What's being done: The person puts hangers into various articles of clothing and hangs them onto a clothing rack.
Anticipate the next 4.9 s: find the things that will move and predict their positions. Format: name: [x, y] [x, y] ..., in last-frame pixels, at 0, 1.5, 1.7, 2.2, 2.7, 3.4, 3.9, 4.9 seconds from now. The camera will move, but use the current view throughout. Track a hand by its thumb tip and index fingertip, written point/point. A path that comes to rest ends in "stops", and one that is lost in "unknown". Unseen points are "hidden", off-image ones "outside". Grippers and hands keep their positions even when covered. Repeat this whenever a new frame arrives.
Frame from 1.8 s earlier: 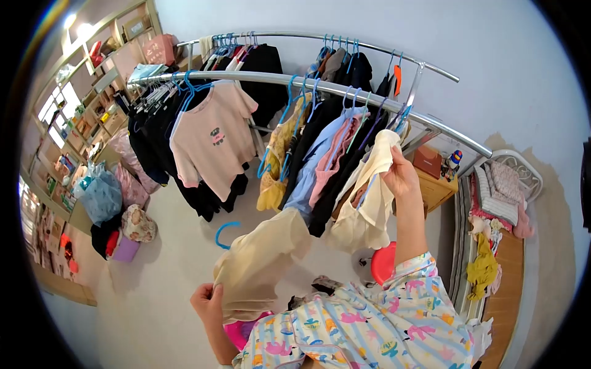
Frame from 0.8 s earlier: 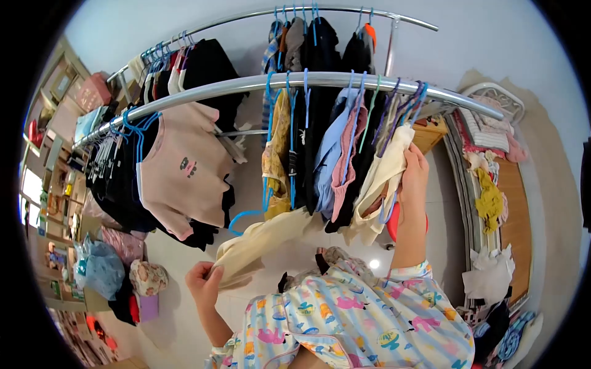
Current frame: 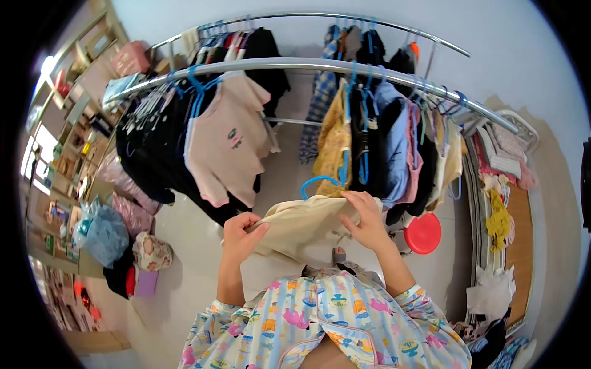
beige top on blue hanger: [303, 223] [282, 70] [288, 67] [295, 72] [279, 47] [264, 43] [261, 49] [260, 37]
yellow floral garment on blue hanger: [332, 143] [328, 106] [334, 98] [334, 63] stops
blue plaid shirt: [320, 97] [320, 97] [320, 97] [320, 97] [320, 97] [320, 97] [334, 84] [286, 55]
brown garment on blue hanger: [342, 48] [342, 48] [342, 48] [342, 48] [342, 48] [342, 48] [343, 43] [295, 47]
left hand: [265, 225]/[260, 226] [274, 71]/[277, 71] [285, 61]/[289, 62] [293, 55]/[296, 58] [266, 38]/[268, 37] [262, 42]/[263, 41] [255, 42]/[253, 43] [286, 51]/[282, 41]
right hand: [351, 207]/[349, 196] [321, 146]/[327, 137] [319, 139]/[330, 132] [305, 111]/[317, 100] [297, 65]/[297, 63] [295, 58]/[296, 56] [324, 54]/[335, 47] [330, 41]/[340, 32]

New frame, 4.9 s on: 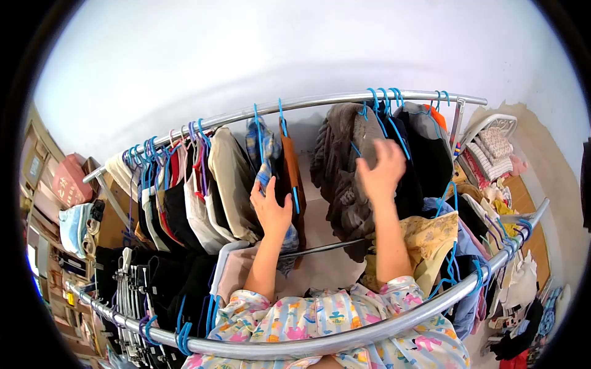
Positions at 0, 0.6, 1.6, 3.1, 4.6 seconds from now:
blue plaid shirt: [266, 166] [267, 155] [233, 182] [240, 202] [240, 202]
brown garment on blue hanger: [293, 175] [289, 162] [241, 173] hidden [246, 184]
gray ruffled garment on blue hanger: [351, 171] [333, 164] [270, 179] [260, 181] [260, 181]
black garment on blue hanger: [397, 152] [358, 143] [285, 152] [277, 171] [277, 171]
navy jacket on blue hanger: [409, 171] [409, 171] [409, 171] [327, 171] [312, 157]
gray jacket with orange collar: [429, 148] [429, 148] [429, 148] [422, 154] [335, 148]
left hand: [286, 195]/[274, 178] [300, 186]/[283, 175] [241, 195]/[234, 190] [345, 205]/[346, 181] [334, 186]/[321, 180]
right hand: [359, 165]/[373, 146] [336, 178]/[346, 163] [282, 197]/[283, 182] [438, 165]/[455, 161] [339, 181]/[345, 166]

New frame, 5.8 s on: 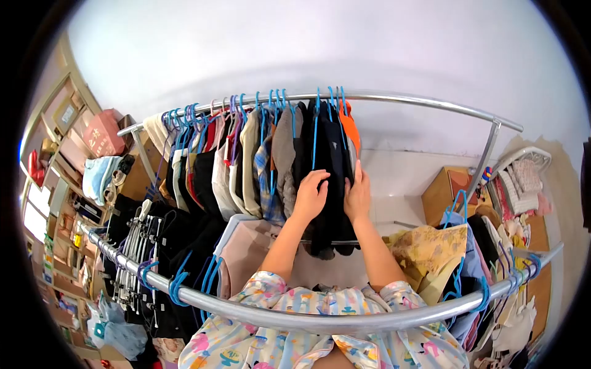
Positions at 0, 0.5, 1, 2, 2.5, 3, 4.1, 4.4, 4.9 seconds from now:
navy jacket on blue hanger: [330, 157] [330, 173] [330, 173] hidden hidden hidden hidden hidden hidden
gray jacket with orange collar: [351, 152] [357, 169] stops
light blue blouse on blue hanger: hidden hidden outside outside outside outside outside outside [514, 368]
left hand: [325, 182]/[326, 174] [335, 220]/[338, 211] [406, 322]/[415, 319] [518, 359]/[526, 350] unknown
right hand: [349, 182]/[360, 163] [355, 252]/[362, 239] [409, 362]/[413, 357] unknown

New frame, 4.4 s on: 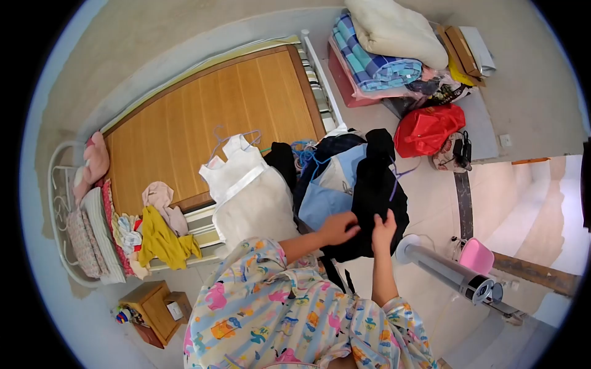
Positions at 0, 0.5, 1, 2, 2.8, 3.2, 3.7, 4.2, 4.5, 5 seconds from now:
black top on purple hanger: [379, 198] [407, 225] [430, 265] [315, 350] outside outside outside outside outside outside
light blue blouse on blue hanger: [331, 189] [352, 197] [404, 268] outside outside outside outside outside outside outside
left hand: [353, 226]/[351, 218] [315, 188]/[314, 192] [340, 247]/[331, 248] outside outside outside outside outside outside outside
right hand: [376, 215]/[382, 206] [427, 267]/[431, 260] [455, 312]/[461, 303] outside outside outside outside outside outside outside

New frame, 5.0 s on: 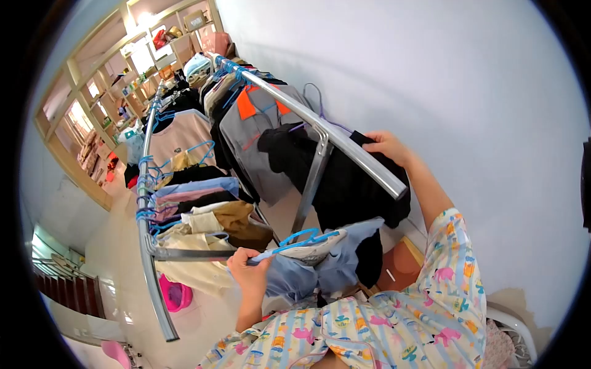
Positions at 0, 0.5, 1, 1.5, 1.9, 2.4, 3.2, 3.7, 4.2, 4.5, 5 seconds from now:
black top on purple hanger: [342, 180] [302, 164] [305, 165] [305, 165] [305, 165] [258, 172] [266, 126] [238, 151] [238, 151] [238, 151] hidden
light blue blouse on blue hanger: [314, 263] [322, 239] [348, 233] [381, 206] [342, 176] [309, 172] [297, 172] [290, 163] stops
left hand: [269, 257]/[257, 259] [288, 220]/[277, 221] [334, 212]/[327, 209] [306, 183]/[304, 174] [291, 157]/[284, 146] [263, 158]/[255, 150] [260, 123]/[252, 123] [299, 194]/[295, 182] [314, 314]/[303, 304] [282, 366]/[267, 360] outside
right hand: [364, 149]/[355, 144] [341, 133]/[338, 125] [401, 208]/[396, 201] [416, 161]/[412, 154] [353, 126]/[349, 122] [348, 128]/[343, 123] [313, 112]/[312, 107] [352, 192]/[351, 188] [338, 307]/[334, 305] [302, 344]/[297, 343] outside

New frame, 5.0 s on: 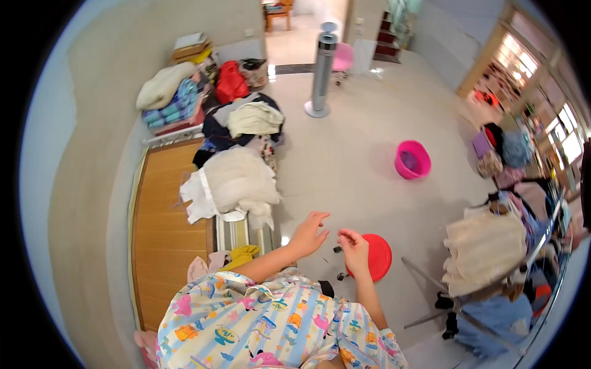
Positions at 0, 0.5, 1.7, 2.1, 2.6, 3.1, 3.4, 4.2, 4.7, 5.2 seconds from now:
striped and cream garment on wire hanger: [249, 115] [249, 115] [247, 121] [247, 123] [241, 106] [247, 106] [253, 104] [285, 92] [352, 81] [375, 113]
dark plaid skirt on purple hanger: [220, 129] [220, 129] [220, 129] [220, 129] [220, 129] [220, 129] [227, 125] [232, 79] [279, 44] [340, 68]
left hand: [327, 233]/[329, 216] [238, 190]/[232, 181] [234, 135]/[231, 139] [231, 133]/[225, 141] [230, 99]/[230, 100] [216, 101]/[214, 101] [217, 137]/[216, 144] [222, 75]/[222, 79] [285, 40]/[280, 42] [335, 57]/[330, 58]
right hand: [343, 238]/[342, 231] [268, 186]/[266, 176] [266, 103]/[264, 102] [248, 95]/[247, 96] [233, 78]/[227, 72] [234, 70]/[236, 69] [240, 69]/[243, 67] [286, 52]/[290, 53] [365, 70]/[366, 72] [369, 120]/[371, 126]

